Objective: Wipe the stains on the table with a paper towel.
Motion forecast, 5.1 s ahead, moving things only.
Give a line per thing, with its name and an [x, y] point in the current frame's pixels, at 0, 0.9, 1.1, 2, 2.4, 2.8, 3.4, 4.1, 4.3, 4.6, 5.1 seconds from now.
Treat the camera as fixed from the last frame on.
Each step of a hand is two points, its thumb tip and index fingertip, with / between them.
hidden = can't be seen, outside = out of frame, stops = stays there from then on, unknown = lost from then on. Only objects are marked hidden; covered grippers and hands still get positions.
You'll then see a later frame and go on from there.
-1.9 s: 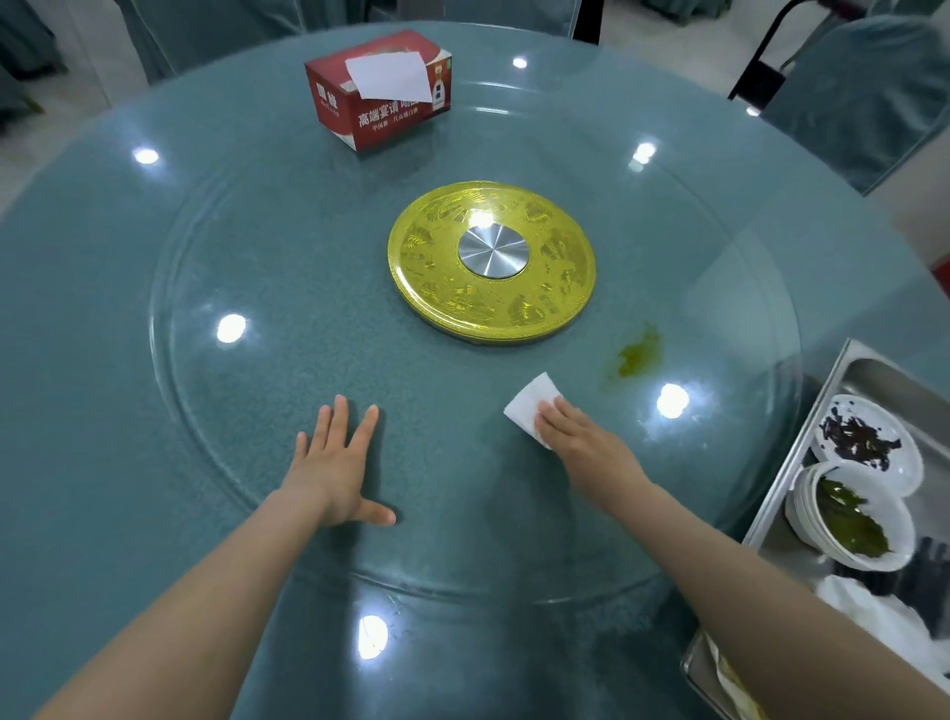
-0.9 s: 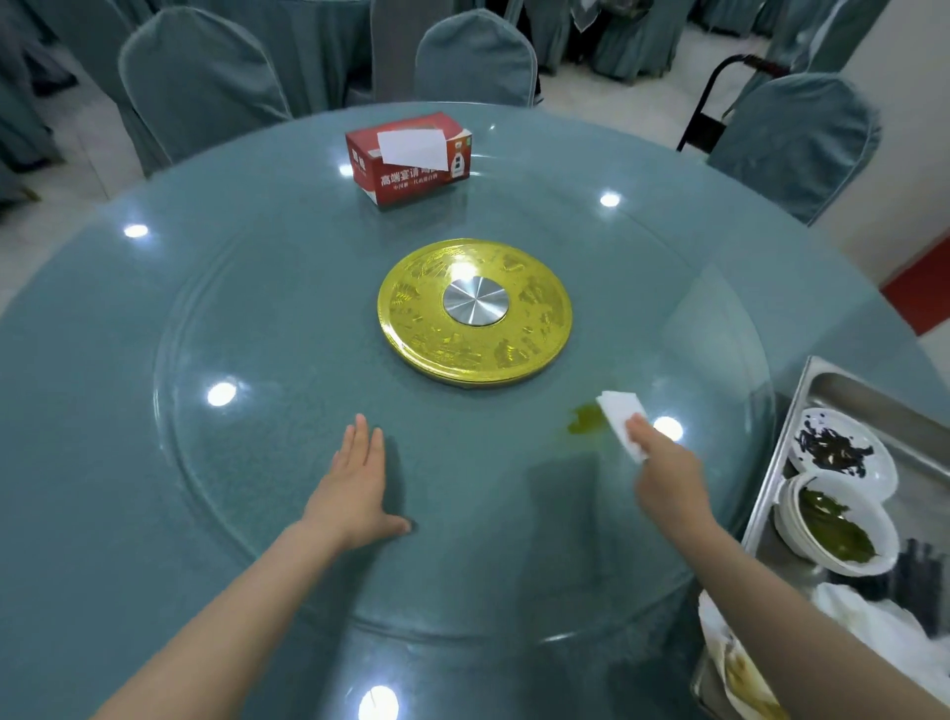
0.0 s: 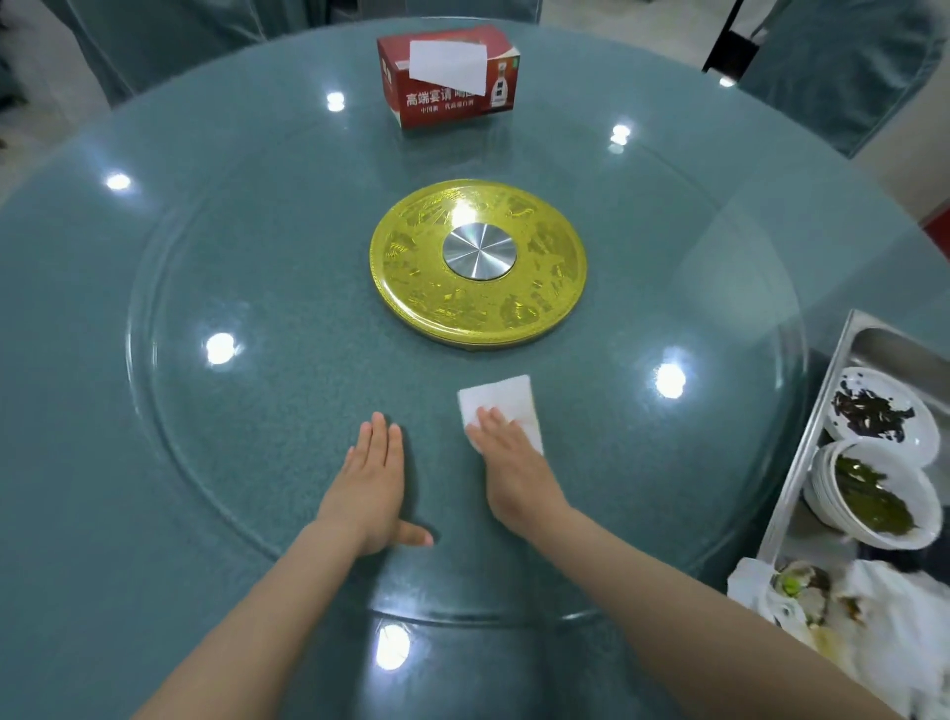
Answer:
white paper towel: [500, 408] [461, 485] [470, 491] [613, 413] [604, 415] [504, 410] [525, 523] [490, 403] [378, 445] [415, 532] [590, 617]
left hand: [437, 532]/[387, 418] [447, 538]/[397, 421] [456, 538]/[405, 422] [463, 545]/[417, 426] [455, 543]/[410, 422] [468, 543]/[417, 425] [337, 501]/[257, 455] [286, 550]/[269, 503] [261, 584]/[242, 536] [281, 603]/[278, 545] [606, 651]/[589, 555]
right hand: [504, 457]/[475, 410] [474, 500]/[439, 457] [488, 494]/[450, 463] [628, 405]/[623, 402] [638, 443]/[623, 420] [533, 424]/[515, 403] [557, 526]/[518, 512] [504, 423]/[494, 409] [412, 460]/[392, 451] [447, 527]/[415, 511] [645, 639]/[636, 636]

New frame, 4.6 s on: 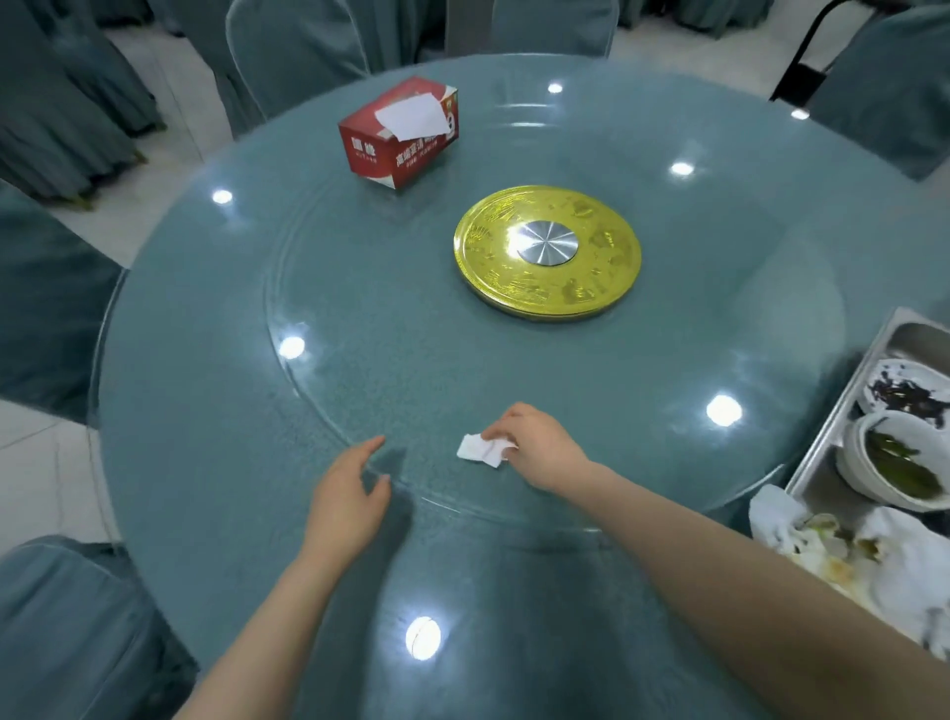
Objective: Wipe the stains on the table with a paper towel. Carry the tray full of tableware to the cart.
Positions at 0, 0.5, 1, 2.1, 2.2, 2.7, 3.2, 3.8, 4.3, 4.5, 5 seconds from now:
white paper towel: [482, 448] [626, 489] [876, 620] hidden hidden hidden hidden hidden hidden hidden hidden
steel tray of tableware: [883, 497] [883, 497] [883, 497] [883, 497] [883, 497] [883, 497] [883, 497] [883, 497] [883, 497] [883, 497] [912, 519]
left hand: [382, 479]/[381, 439] [638, 512]/[628, 449] [878, 622]/[872, 620] unknown
right hand: [509, 446]/[484, 433] [670, 508]/[663, 505] [896, 646]/[899, 622] outside unknown

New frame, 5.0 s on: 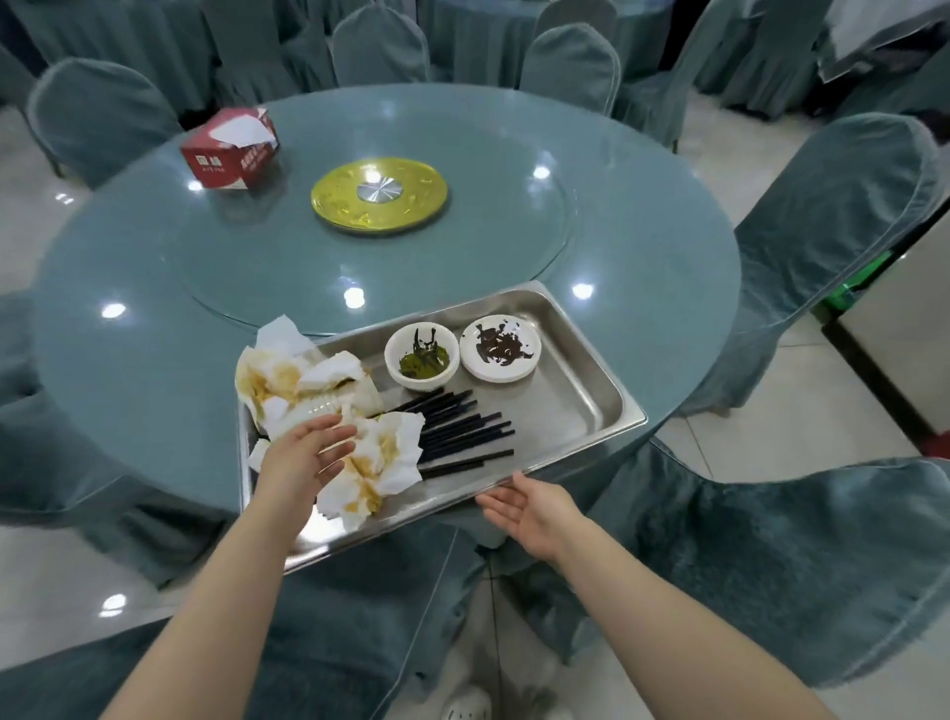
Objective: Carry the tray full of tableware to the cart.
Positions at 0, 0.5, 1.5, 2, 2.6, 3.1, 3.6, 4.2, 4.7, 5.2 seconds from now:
steel tray of tableware: [433, 416] [503, 458] [542, 446] [866, 420] outside outside outside outside [902, 86] [841, 59]
left hand: [336, 431]/[341, 417] [411, 414]/[423, 403] [437, 423]/[448, 373] [734, 342]/[752, 292] outside outside outside outside [911, 48]/[901, 27] [839, 26]/[828, 10]
right hand: [510, 476]/[488, 485] [623, 452]/[624, 434] [675, 468]/[697, 424] outside outside outside outside outside outside [911, 23]/[907, 5]

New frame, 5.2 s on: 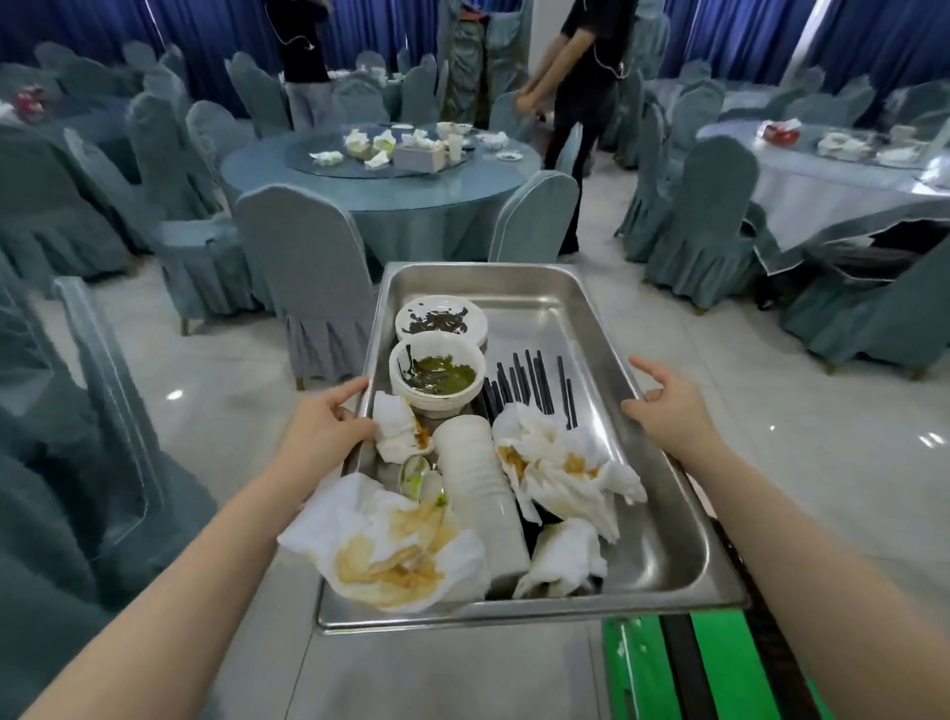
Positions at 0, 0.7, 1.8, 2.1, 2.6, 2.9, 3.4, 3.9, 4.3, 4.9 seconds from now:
steel tray of tableware: [502, 438] [640, 236] [681, 148] [672, 128] [645, 108] [628, 103] [612, 96] [588, 93] [579, 87] [566, 82]
left hand: [374, 429]/[370, 374] [576, 208]/[579, 187] [646, 131]/[648, 119] [640, 113]/[642, 103] [620, 99]/[620, 90] [606, 89]/[606, 82] [593, 85]/[591, 80] [570, 84]/[569, 79] [563, 80]/[562, 75] [552, 73]/[553, 69]
right hand: [630, 406]/[627, 356] [717, 222]/[721, 201] [725, 137]/[730, 127] [713, 114]/[715, 105] [681, 93]/[679, 86] [658, 90]/[658, 82] [636, 84]/[636, 78] [609, 83]/[609, 78] [598, 80]/[598, 75] [583, 78]/[583, 77]

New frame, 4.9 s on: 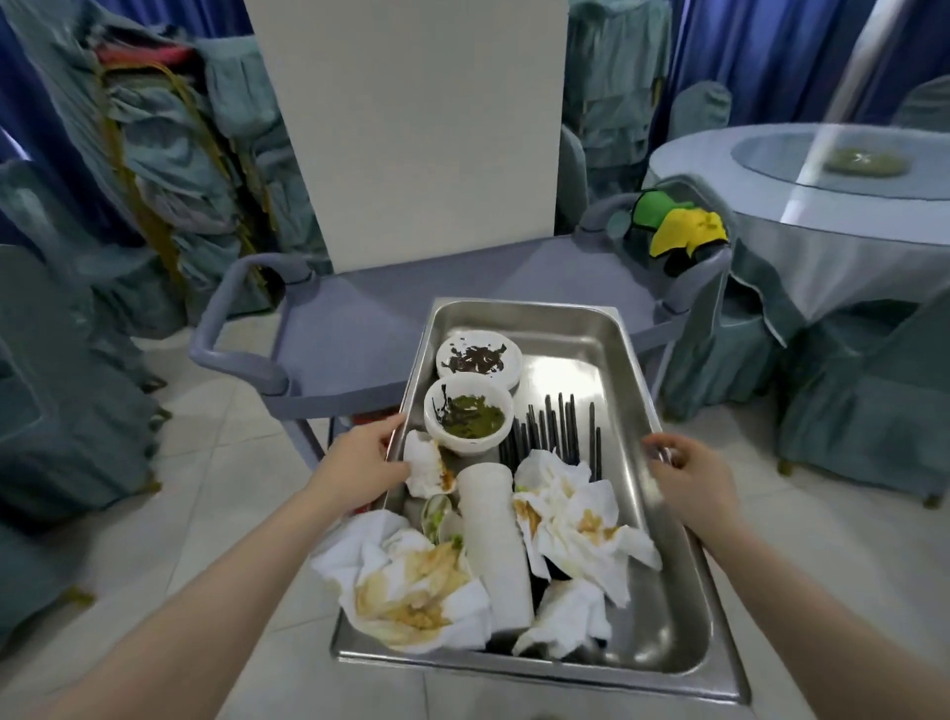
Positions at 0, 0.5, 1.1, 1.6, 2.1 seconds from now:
steel tray of tableware: [527, 482] [529, 360] [513, 325] [463, 308] [428, 293]
left hand: [407, 466]/[410, 409] [442, 332]/[452, 303] [450, 303]/[454, 284] [399, 257]/[404, 251] [360, 262]/[369, 252]
right hand: [651, 461]/[643, 442] [620, 352]/[619, 336] [589, 319]/[587, 310] [521, 325]/[524, 330] [447, 318]/[462, 342]

